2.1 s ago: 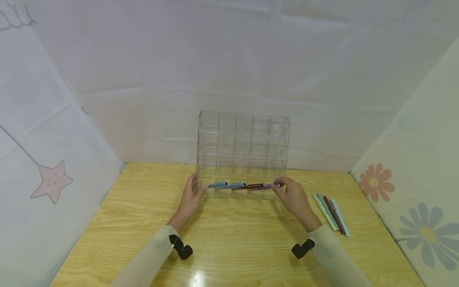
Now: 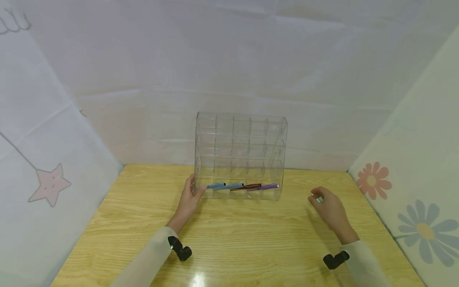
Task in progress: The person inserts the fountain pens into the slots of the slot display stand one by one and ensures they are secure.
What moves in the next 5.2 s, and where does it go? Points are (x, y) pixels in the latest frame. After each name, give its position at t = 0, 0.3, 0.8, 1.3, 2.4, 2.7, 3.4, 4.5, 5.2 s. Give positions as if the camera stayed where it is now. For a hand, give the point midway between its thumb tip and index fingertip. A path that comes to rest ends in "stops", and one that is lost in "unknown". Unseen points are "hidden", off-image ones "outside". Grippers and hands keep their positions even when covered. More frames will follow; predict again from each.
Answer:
pale green pen: (323, 212) (323, 212) (322, 211) (321, 210) (315, 210) (315, 210) (315, 210) (308, 198) (303, 188)
right hand: (304, 196) (308, 199) (312, 202) (311, 202) (299, 204) (303, 199) (306, 191) (306, 182) (302, 178)

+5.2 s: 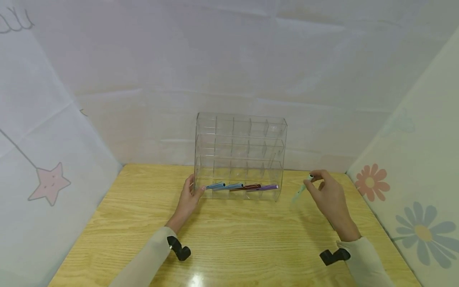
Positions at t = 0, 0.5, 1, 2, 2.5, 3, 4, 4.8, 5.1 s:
pale green pen: (302, 189) (297, 183) (291, 181) (282, 186) stops
right hand: (301, 179) (298, 175) (292, 175) (282, 183) (279, 186) (279, 186) (291, 186) (310, 187) (315, 188)

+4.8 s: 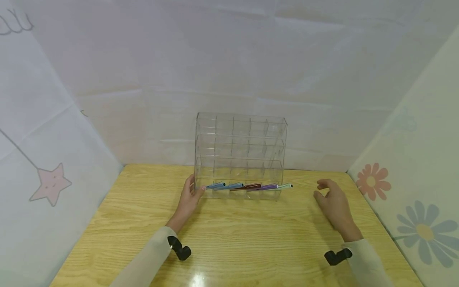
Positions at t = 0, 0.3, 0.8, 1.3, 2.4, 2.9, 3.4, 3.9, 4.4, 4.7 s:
teal pen: (327, 212) (327, 212) (327, 212) (325, 210) (320, 209) (319, 209) (317, 206) (316, 202) (313, 195) (313, 190)
right hand: (311, 187) (316, 187) (318, 195) (315, 200) (308, 199) (308, 197) (309, 190) (308, 188) (308, 183) (309, 178)

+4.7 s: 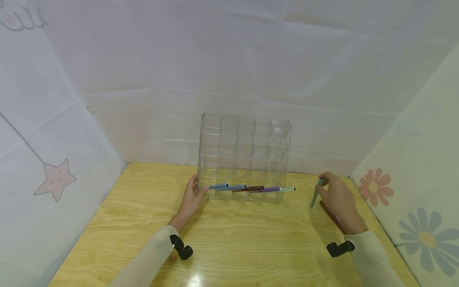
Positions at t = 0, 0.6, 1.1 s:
teal pen: (316, 193) (317, 176) (298, 158)
right hand: (312, 181) (313, 165) (295, 150)

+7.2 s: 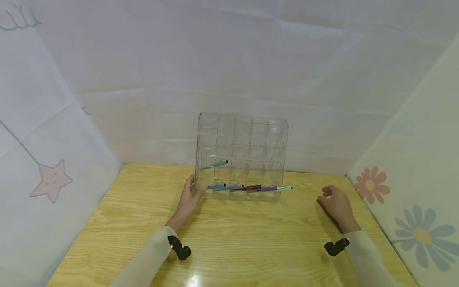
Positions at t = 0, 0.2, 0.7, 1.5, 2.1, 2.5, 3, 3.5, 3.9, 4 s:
reddish-brown pen: (330, 215) (330, 215) (330, 214) (325, 214) (324, 211) (328, 211) (323, 193) (324, 181) (322, 169) (320, 168)
right hand: (315, 194) (316, 198) (318, 204) (309, 204) (310, 198) (317, 193) (321, 185) (323, 174) (323, 162) (322, 161)

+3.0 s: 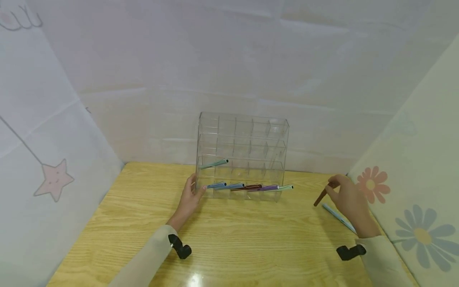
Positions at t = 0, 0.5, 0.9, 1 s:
reddish-brown pen: (323, 193) (324, 181) (322, 168) (320, 167)
right hand: (321, 185) (323, 174) (323, 162) (322, 161)

